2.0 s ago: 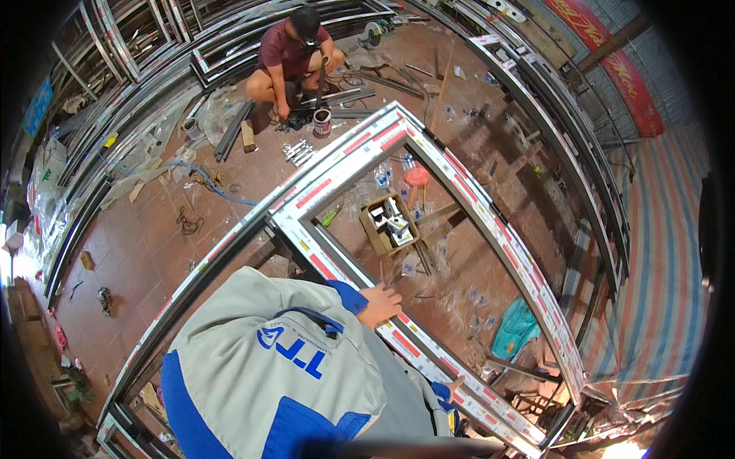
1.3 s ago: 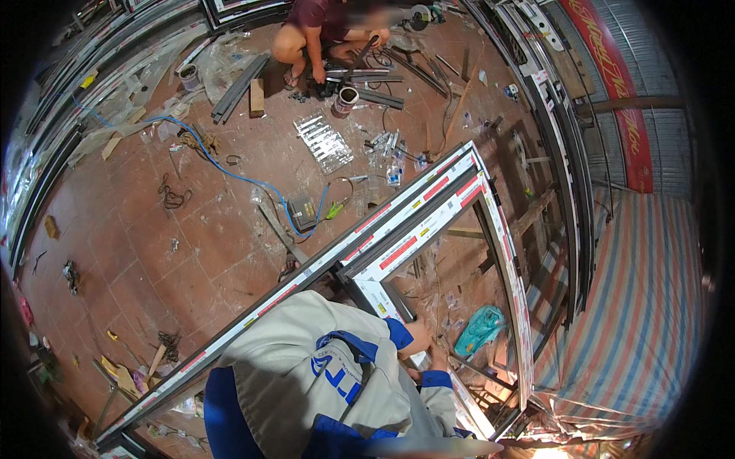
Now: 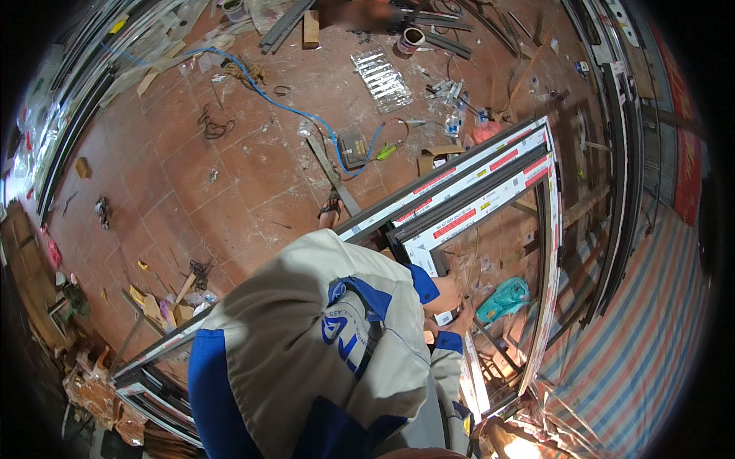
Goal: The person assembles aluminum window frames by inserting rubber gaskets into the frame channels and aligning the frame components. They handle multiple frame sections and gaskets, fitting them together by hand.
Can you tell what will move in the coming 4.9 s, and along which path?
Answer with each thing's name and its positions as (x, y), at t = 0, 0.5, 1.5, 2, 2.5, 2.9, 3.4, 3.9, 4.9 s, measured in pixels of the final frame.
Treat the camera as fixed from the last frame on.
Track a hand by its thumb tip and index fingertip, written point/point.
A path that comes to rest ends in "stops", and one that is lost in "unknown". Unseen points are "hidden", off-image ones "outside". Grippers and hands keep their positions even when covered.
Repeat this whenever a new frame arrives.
aluminum sash frame with white protective film: (488, 270) (505, 254) (507, 320) (502, 336) (502, 354) (496, 354) (498, 349) (503, 353) (515, 394)
left hand: (432, 317)/(447, 299) (443, 318)/(454, 306) (400, 289)/(436, 282) (398, 236)/(428, 229) (439, 234)/(456, 212) (522, 223)/(557, 223) (527, 215)/(553, 210) (539, 224)/(560, 219) (565, 370)/(580, 394)
right hand: (428, 317)/(460, 301) (441, 298)/(467, 276) (402, 293)/(436, 272) (408, 294)/(453, 292) (431, 334)/(433, 339) (437, 335)/(431, 334) (440, 331)/(429, 330) (445, 330)/(431, 326) (448, 347)/(438, 321)

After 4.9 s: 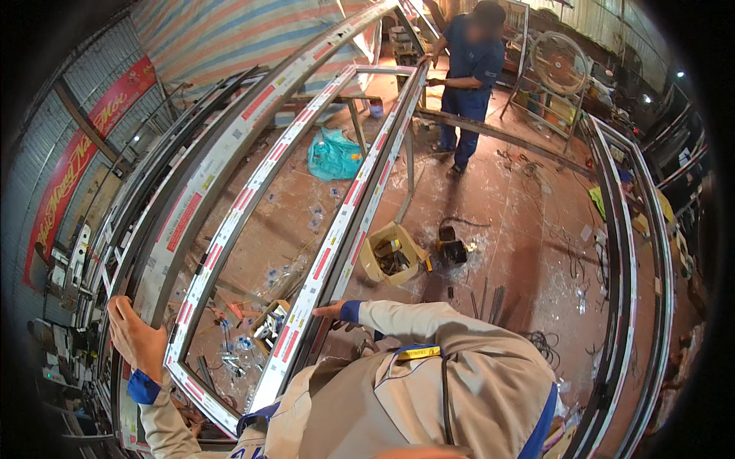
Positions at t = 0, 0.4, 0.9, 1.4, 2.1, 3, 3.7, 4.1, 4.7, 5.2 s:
aluminum sash frame with white protective film: (270, 189) (305, 188) (355, 382) (379, 441) (414, 363) (392, 379) (393, 378) (392, 381) (415, 314) (400, 338)
left hand: (151, 326)/(126, 302) (196, 385)/(160, 365) (345, 442)/(344, 433) outside outside outside outside outside outside outside
right hand: (312, 312)/(321, 315) (312, 306)/(313, 307) (442, 262)/(355, 287) (490, 302)/(454, 307) (498, 329)/(474, 337) (483, 317)/(468, 331) (477, 314)/(465, 328) (478, 323)/(466, 338) (467, 342)/(459, 350) (474, 322)/(459, 335)

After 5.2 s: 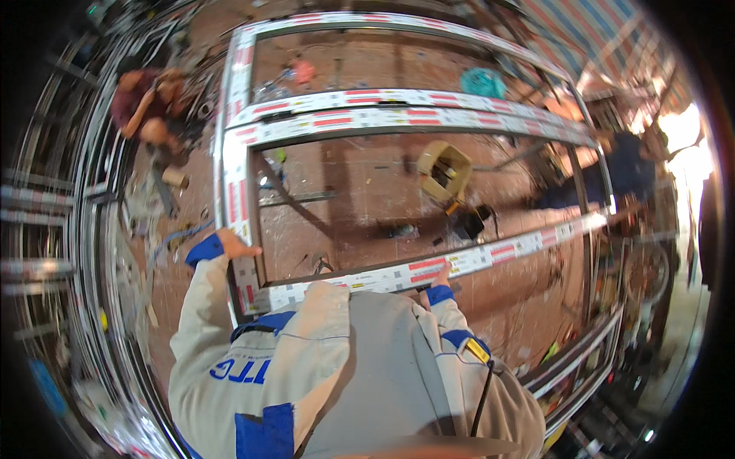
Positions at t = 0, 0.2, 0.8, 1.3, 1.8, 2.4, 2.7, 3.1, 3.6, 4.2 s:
aluminum sash frame with white protective film: (419, 195) (395, 194) (359, 190) (387, 197) (357, 181) (350, 175) (345, 176) (337, 179) (345, 186) (355, 194)
left hand: (258, 256)/(233, 252) (260, 255)/(234, 251) (274, 184)/(241, 153) (275, 187)/(242, 153) (267, 173)/(244, 124) (269, 158)/(270, 105) (269, 156)/(269, 106) (287, 154)/(264, 108) (288, 152)/(265, 108) (288, 142)/(263, 105)

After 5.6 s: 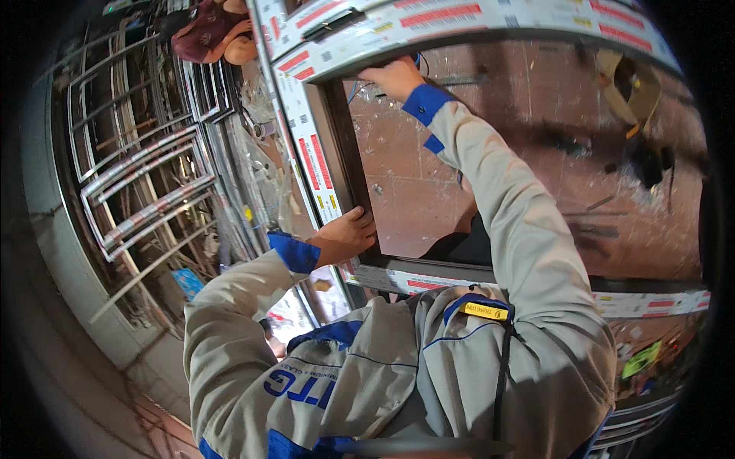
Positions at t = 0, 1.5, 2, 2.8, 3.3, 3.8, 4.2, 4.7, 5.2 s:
aluminum sash frame with white protective film: (517, 161) (467, 205) (515, 153) (543, 153) (526, 168) (500, 159) stops
aluminum sash frame with white protective film: (316, 14) (316, 14) (316, 14) (316, 14) outside outside outside outside outside
left hand: (356, 251)/(362, 237) (339, 267)/(346, 257) (351, 261)/(351, 255) (385, 248)/(385, 243) (407, 254)/(408, 239) (370, 186)/(353, 170) (330, 120)/(309, 107) (317, 54)/(299, 38) (324, 60)/(305, 44)
right hand: (359, 75)/(362, 62) (299, 120)/(297, 99) (312, 91)/(306, 78) (408, 92)/(406, 71) (410, 7)/outside (427, 10)/outside (433, 3)/outside (430, 0)/outside (403, 21)/outside

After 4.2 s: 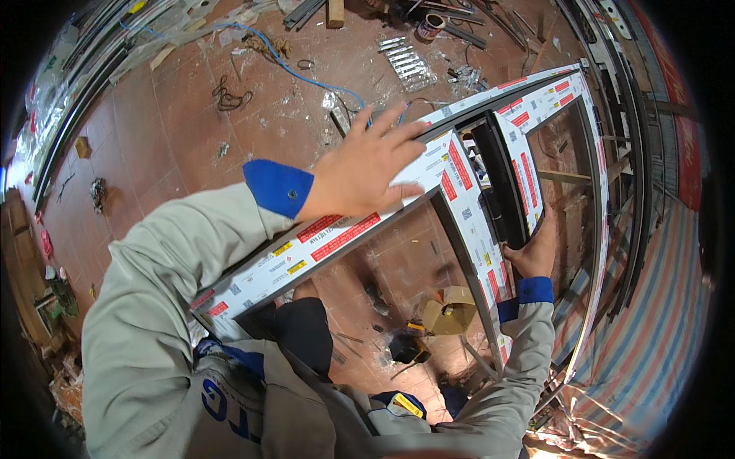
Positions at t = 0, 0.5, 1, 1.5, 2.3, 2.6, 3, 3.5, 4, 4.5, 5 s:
aluminum sash frame with white protective film: (565, 207) (575, 214) (595, 266) (580, 284) (606, 275) (615, 272) (613, 262) (612, 267) (615, 262) (614, 266) (615, 269)
left hand: (413, 185)/(420, 147) (463, 133)/(474, 105) (443, 127)/(461, 103) (433, 93)/(467, 82) (455, 136)/(455, 110) (444, 107)/(454, 87) (433, 112)/(480, 101) (445, 117)/(482, 104) (457, 105)/(495, 104) (435, 106)/(476, 93) (443, 109)/(483, 94)
right hand: (508, 243)/(543, 200) (513, 246)/(550, 201) (504, 238)/(547, 206) (506, 240)/(542, 203) (534, 250)/(573, 203) (538, 254)/(575, 203) (537, 254)/(576, 207) (536, 251)/(573, 206) stops

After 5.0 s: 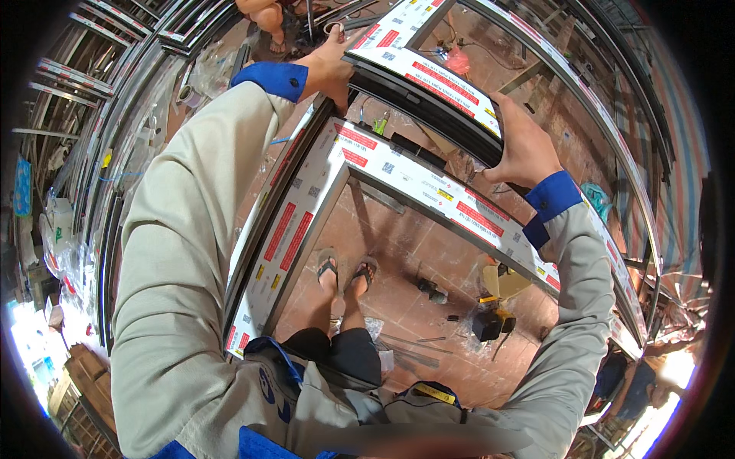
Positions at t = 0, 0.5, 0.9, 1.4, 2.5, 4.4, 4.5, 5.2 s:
aluminum sash frame with white protective film: (425, 298) (425, 298) (425, 298) (425, 298) (412, 325) (442, 316) (444, 318) (390, 352)
aluminum sash frame with white protective film: (551, 115) (553, 114) (540, 122) (525, 127) (513, 172) stops
left hand: (342, 106)/(366, 69) (347, 114)/(344, 87) (326, 116)/(333, 94) (257, 379)/(244, 376) (299, 319)/(288, 292) (234, 376)/(228, 365) (235, 376)/(230, 364) (252, 380)/(236, 366)
right hand: (490, 167)/(494, 98) (491, 167)/(493, 99) (488, 166)/(490, 96) (471, 166)/(469, 119) (339, 407)/(347, 371) (341, 340)/(355, 318) (340, 340)/(355, 318) (249, 360)/(250, 328)

